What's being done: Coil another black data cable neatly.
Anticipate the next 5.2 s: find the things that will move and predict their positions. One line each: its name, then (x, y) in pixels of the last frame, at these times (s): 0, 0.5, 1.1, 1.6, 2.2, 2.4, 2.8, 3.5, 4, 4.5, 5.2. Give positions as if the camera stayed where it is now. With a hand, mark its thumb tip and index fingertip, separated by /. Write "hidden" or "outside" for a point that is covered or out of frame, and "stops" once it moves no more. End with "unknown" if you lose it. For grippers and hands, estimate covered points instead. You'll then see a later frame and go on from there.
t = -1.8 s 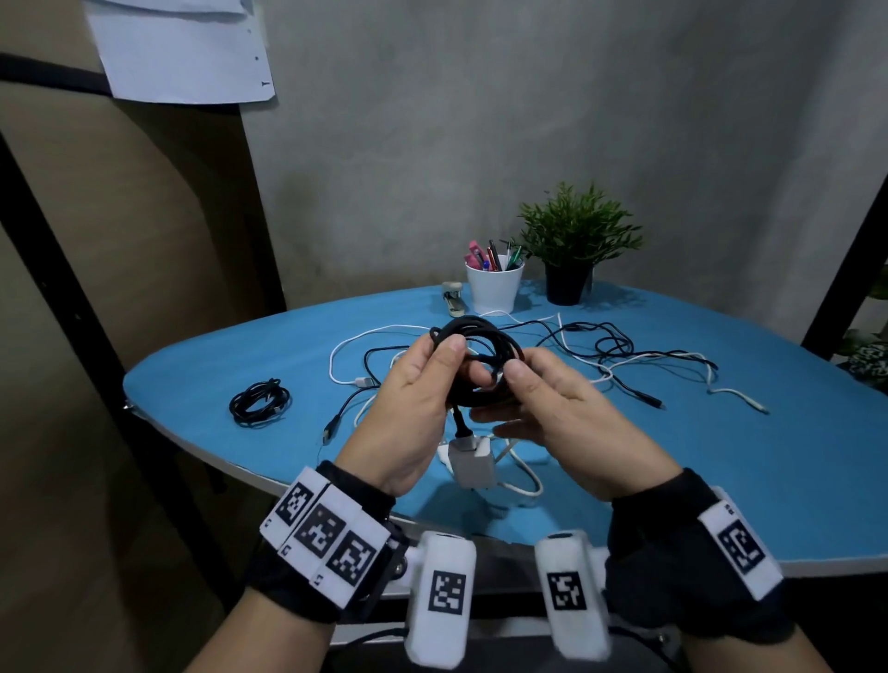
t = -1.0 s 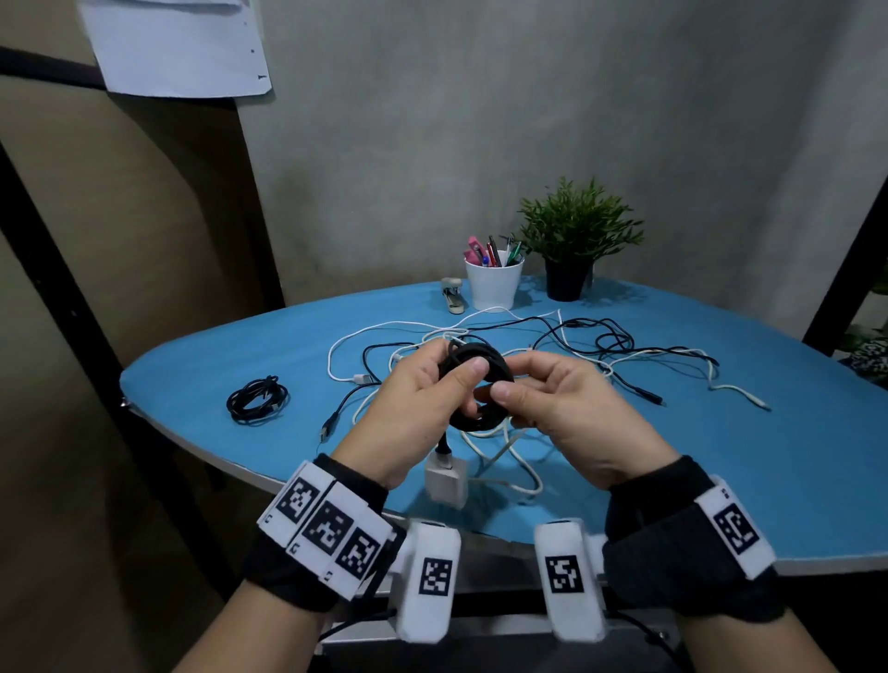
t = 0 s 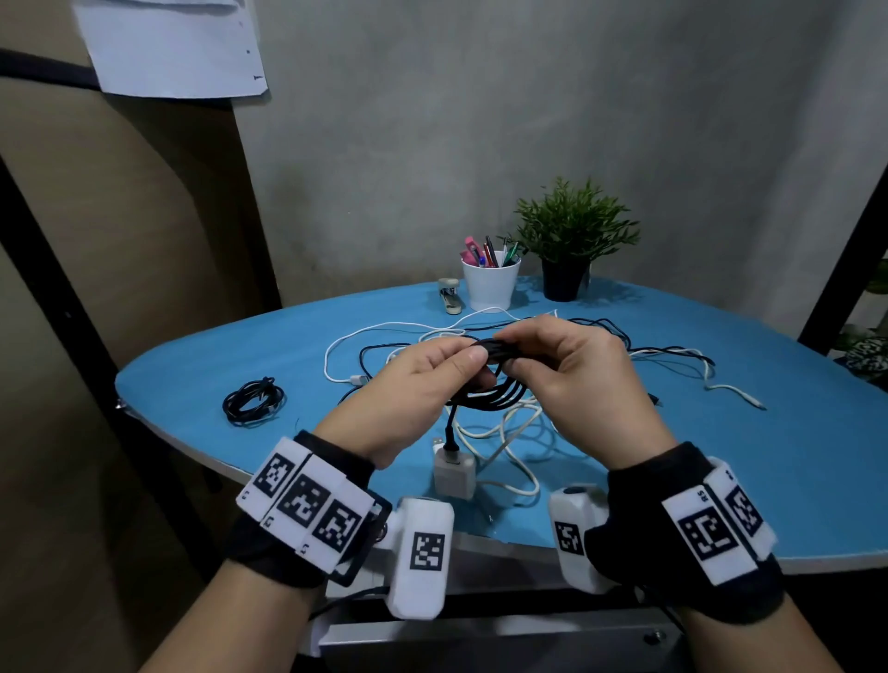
black data cable with white charger: (488, 377) (465, 376) (465, 384) (470, 388) (470, 400) (470, 400) (468, 398) (461, 392) (472, 396) (475, 398) (467, 390)
left hand: (487, 348)/(500, 364) (480, 354)/(487, 353) (477, 362)/(477, 362) (472, 373)/(480, 377) (469, 401)/(473, 401) (474, 400)/(471, 405) (460, 389)/(465, 399) (471, 382)/(474, 380) (478, 401)/(481, 333) (474, 370)/(476, 365) (457, 352)/(461, 351)
right hand: (506, 363)/(490, 340) (495, 362)/(498, 323) (489, 367)/(475, 355) (493, 371)/(486, 367) (498, 382)/(488, 380) (497, 383)/(488, 380) (495, 383)/(485, 380) (495, 381)/(500, 375) (504, 358)/(510, 367) (513, 347)/(518, 355) (506, 348)/(511, 355)

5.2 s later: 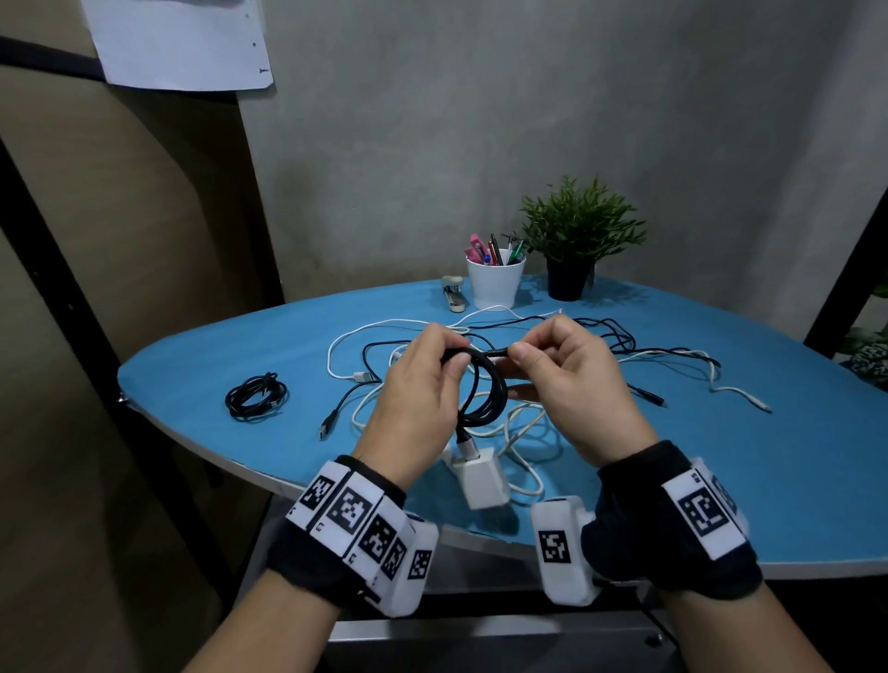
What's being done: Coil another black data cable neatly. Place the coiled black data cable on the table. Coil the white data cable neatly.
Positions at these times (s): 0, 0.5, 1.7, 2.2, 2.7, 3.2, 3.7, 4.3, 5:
black data cable with white charger: (475, 389) (482, 381) (380, 352) (252, 327) (225, 363) (227, 362) (234, 367) stops
white data cable: (511, 444) (511, 444) (511, 444) (511, 444) (511, 444) (511, 444) (511, 444) (524, 419) (545, 390)
left hand: (463, 350)/(467, 349) (475, 348)/(469, 339) (368, 381)/(345, 342) (226, 344)/(233, 327) (201, 387)/(220, 367) (227, 363)/(230, 345) (398, 435)/(398, 409) (467, 485)/(481, 474) (477, 420)/(468, 432)
right hand: (513, 346)/(518, 354) (485, 371)/(482, 354) (402, 341)/(397, 358) (273, 318)/(272, 316) (234, 332)/(243, 355) (291, 343)/(300, 355) (447, 425)/(464, 420) (533, 341)/(546, 350) (621, 319)/(623, 322)

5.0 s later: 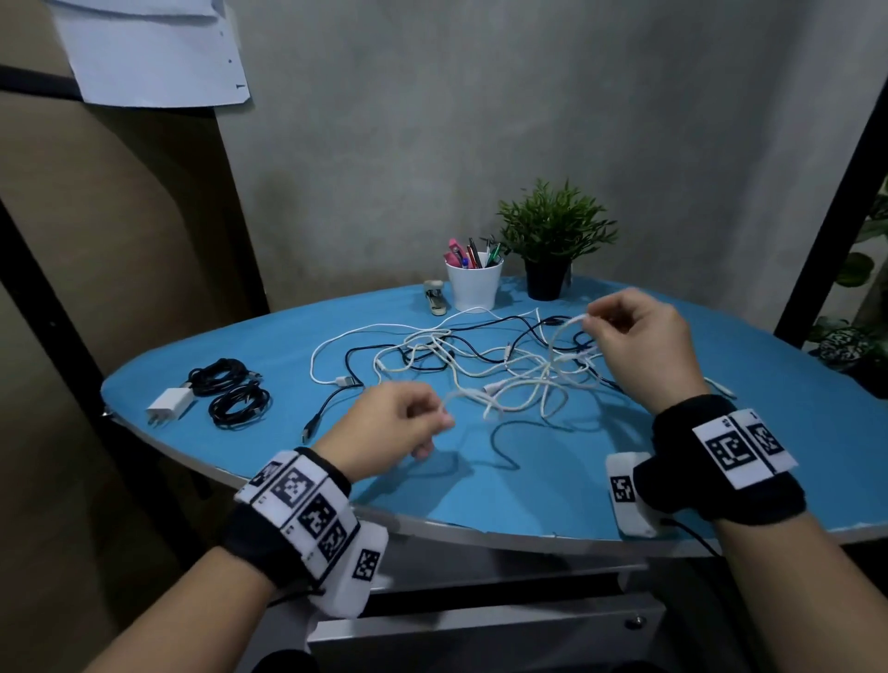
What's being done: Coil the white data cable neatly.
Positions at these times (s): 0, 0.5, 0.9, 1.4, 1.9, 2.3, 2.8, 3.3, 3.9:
white data cable: (516, 384) (449, 357) (457, 359) (510, 369) (511, 373) (475, 378) (552, 364) (493, 362) (544, 339)
left hand: (451, 416)/(442, 427) (424, 338)/(424, 348) (423, 347)/(434, 315) (491, 420)/(482, 431) (475, 370)/(477, 369) (449, 345)/(459, 350) (509, 438)/(507, 449) (471, 343)/(479, 338) (473, 387)/(476, 393)
right hand: (585, 314)/(586, 316) (480, 391)/(476, 377) (484, 373)/(468, 388) (544, 294)/(528, 307) (548, 329)/(533, 341) (484, 368)/(504, 421) (590, 290)/(566, 290) (513, 351)/(516, 376) (565, 286)/(550, 318)

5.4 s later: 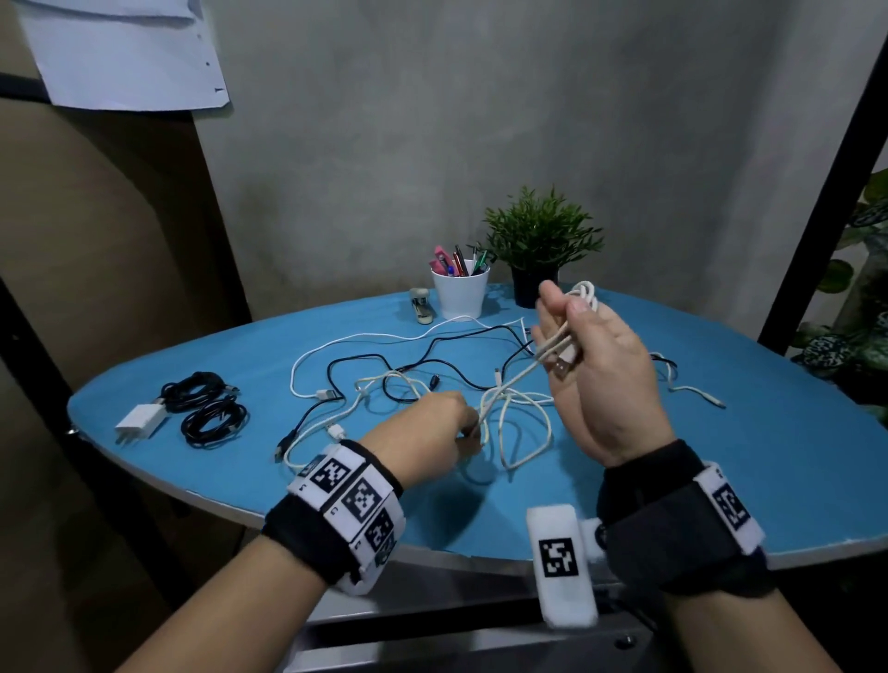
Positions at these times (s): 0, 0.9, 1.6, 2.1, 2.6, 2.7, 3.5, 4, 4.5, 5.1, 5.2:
white data cable: (544, 354) (516, 360) (555, 349) (501, 390) (487, 401) (485, 400) (484, 401) (462, 424) (462, 412) (491, 395) (497, 389)
left hand: (478, 433)/(471, 438) (445, 358)/(446, 368) (454, 368)/(458, 378) (499, 343)/(510, 336) (480, 355)/(489, 400) (482, 360)/(498, 396) (439, 415)/(446, 415) (420, 394)/(416, 399) (463, 405)/(460, 417) (492, 478)/(479, 471) (481, 469)/(462, 459)
right hand: (567, 298)/(546, 309) (549, 317)/(544, 353) (598, 290)/(603, 341) (530, 328)/(521, 371) (503, 359)/(493, 398) (501, 370)/(486, 378) (507, 371)/(491, 379) (481, 392)/(465, 396) (482, 380)/(467, 387) (507, 359)/(494, 356) (515, 355)/(502, 351)

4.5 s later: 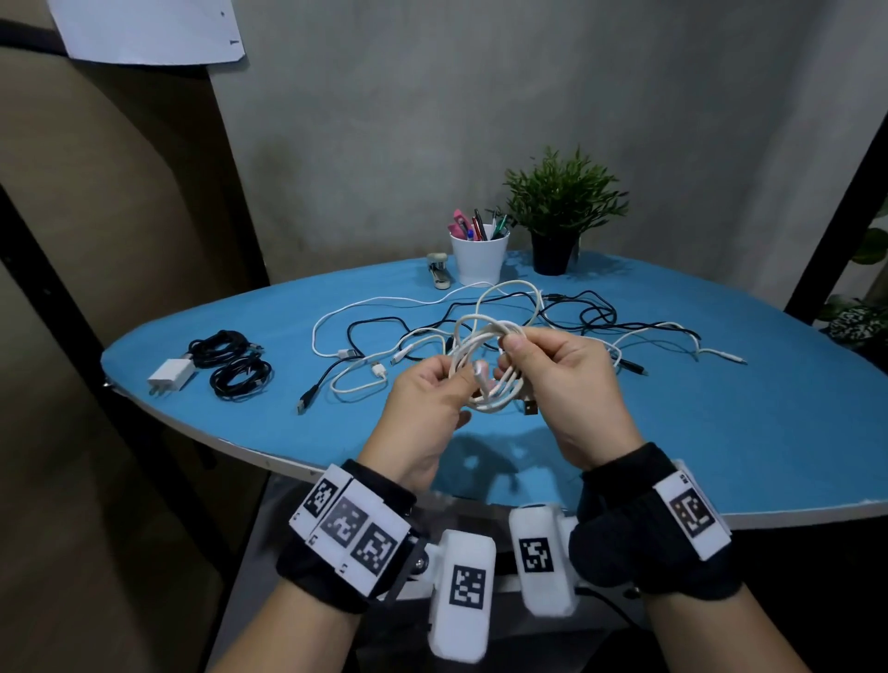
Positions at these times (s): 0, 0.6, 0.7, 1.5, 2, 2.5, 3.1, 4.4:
white data cable: (486, 366) (515, 350) (521, 343) (501, 329) (499, 325) (506, 332) (485, 356) (488, 400)
left hand: (487, 360)/(484, 371) (514, 431)/(501, 422) (504, 421)/(485, 411) (444, 346)/(436, 357) (470, 349)/(480, 352) (491, 361)/(506, 371) (492, 367)/(492, 373) (492, 351)/(491, 356)
right hand: (506, 335)/(492, 341) (533, 314)/(520, 310) (541, 311)/(529, 305) (534, 310)/(509, 304) (533, 315)/(513, 313) (528, 317)/(513, 314) (508, 348)/(493, 348) (493, 368)/(497, 361)

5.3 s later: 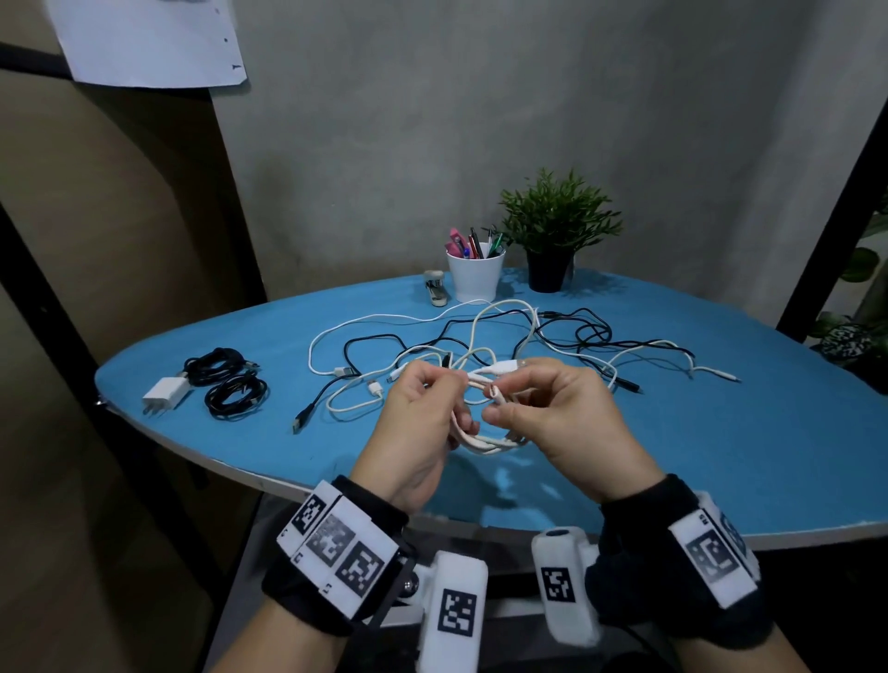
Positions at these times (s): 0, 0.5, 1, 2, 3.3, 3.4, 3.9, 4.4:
white data cable: (486, 415) (484, 408) (494, 401) (489, 416) (503, 410) (505, 410) (495, 402) (506, 399)
left hand: (463, 372)/(458, 382) (473, 359)/(452, 387) (481, 369)/(474, 370) (473, 387)/(476, 388) (484, 388)/(486, 386) (486, 383)/(488, 379) (481, 367)/(472, 371) (493, 369)/(494, 363)
right hand: (478, 415)/(487, 396) (486, 390)/(488, 374) (509, 364)/(515, 363) (501, 376)/(492, 374) (525, 354)/(523, 359) (512, 354)/(514, 360) (499, 376)/(483, 360) (510, 374)/(499, 368)

